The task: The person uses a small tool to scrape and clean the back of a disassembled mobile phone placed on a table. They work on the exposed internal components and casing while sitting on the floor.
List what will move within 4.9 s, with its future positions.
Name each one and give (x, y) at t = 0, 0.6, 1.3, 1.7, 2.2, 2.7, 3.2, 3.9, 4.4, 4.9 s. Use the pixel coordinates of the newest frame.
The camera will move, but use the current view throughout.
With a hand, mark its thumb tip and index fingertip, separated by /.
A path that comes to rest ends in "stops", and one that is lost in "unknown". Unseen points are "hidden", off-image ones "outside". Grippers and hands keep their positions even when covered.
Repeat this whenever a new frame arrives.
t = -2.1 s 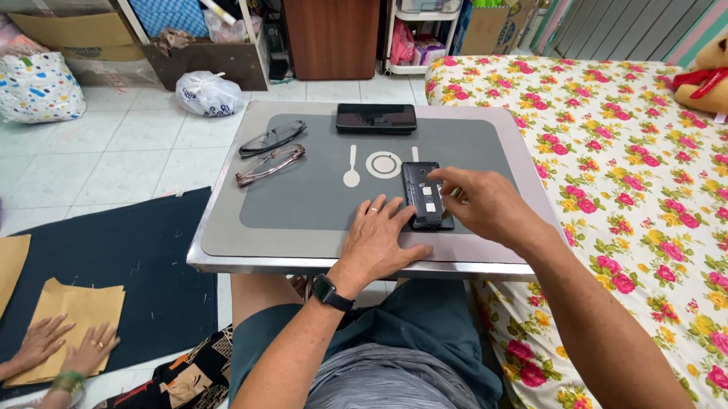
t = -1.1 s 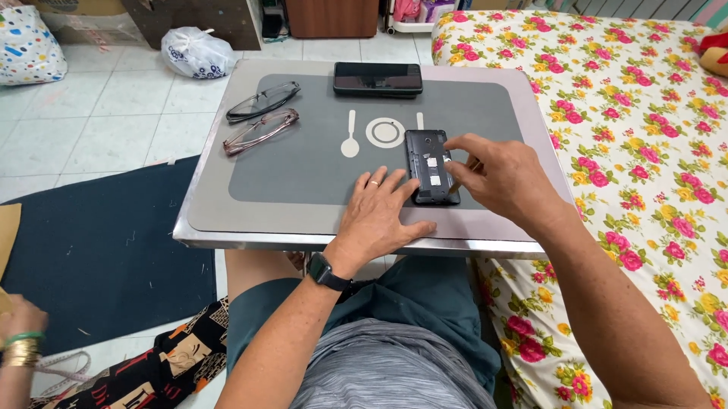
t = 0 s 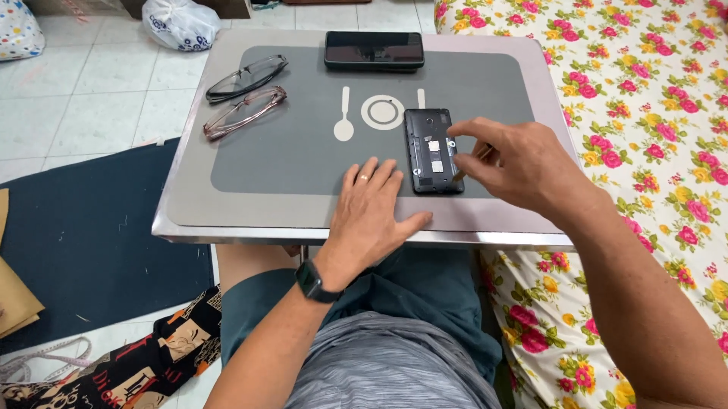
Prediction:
small brass screwdriver: (466, 168) (464, 169) (456, 166) (454, 166) (489, 163) (434, 84) (427, 88) (445, 94) (470, 117) (433, 121)
left hand: (430, 218)/(400, 176) (423, 257)/(426, 191) (423, 253)/(423, 197) (424, 251)/(426, 201) (423, 252)/(423, 202) (420, 255)/(418, 202) (419, 261)/(421, 208) (420, 251)/(422, 201) stops
right hand: (460, 158)/(447, 129) (460, 161)/(445, 149) (470, 166)/(461, 162) (473, 167)/(452, 158) (510, 163)/(507, 156) (436, 73)/(438, 57) (431, 77)/(433, 60) (451, 76)/(454, 72) (475, 93)/(474, 79) (446, 94)/(430, 95)

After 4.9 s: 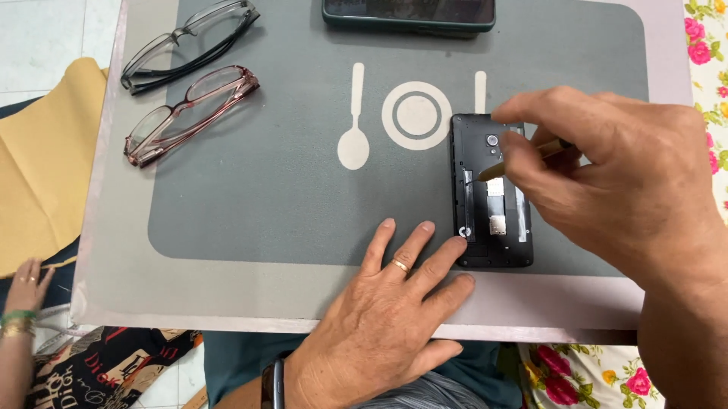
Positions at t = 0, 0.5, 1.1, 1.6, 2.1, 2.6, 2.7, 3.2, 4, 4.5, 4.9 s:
small brass screwdriver: (500, 169) (495, 168) (492, 170) (497, 171) (494, 159) (499, 164) (504, 153) (502, 157) (493, 140) (477, 119) (478, 126)
left hand: (452, 352)/(461, 285) (451, 354)/(462, 284) (452, 352)/(464, 286) (451, 352)/(465, 285) (450, 351)/(463, 286) (452, 351)/(462, 285) (452, 350)/(460, 285) (452, 345)/(462, 287) (444, 334)/(467, 269) (437, 332)/(468, 266) (441, 341)/(469, 269)
right hand: (532, 124)/(505, 125) (530, 129)/(500, 128) (522, 134)/(497, 134) (520, 147)/(497, 132) (484, 156)/(457, 132) (496, 153)/(461, 133) (481, 154)/(473, 131) (483, 166)/(467, 125) (491, 141)/(446, 102) (474, 121)/(443, 65) (471, 121)/(453, 85)

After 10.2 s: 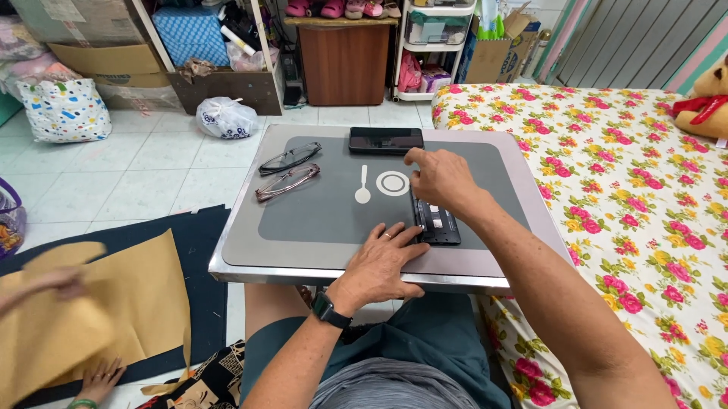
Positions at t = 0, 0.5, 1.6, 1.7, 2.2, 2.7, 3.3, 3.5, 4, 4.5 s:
right hand: (417, 174)/(409, 163) (416, 173)/(407, 162) (417, 179)/(398, 166) (415, 180)/(394, 169) (416, 173)/(407, 166) (421, 177)/(404, 165) (417, 174)/(405, 164) (417, 176)/(401, 167) (414, 171)/(408, 166) (415, 174)/(404, 161)

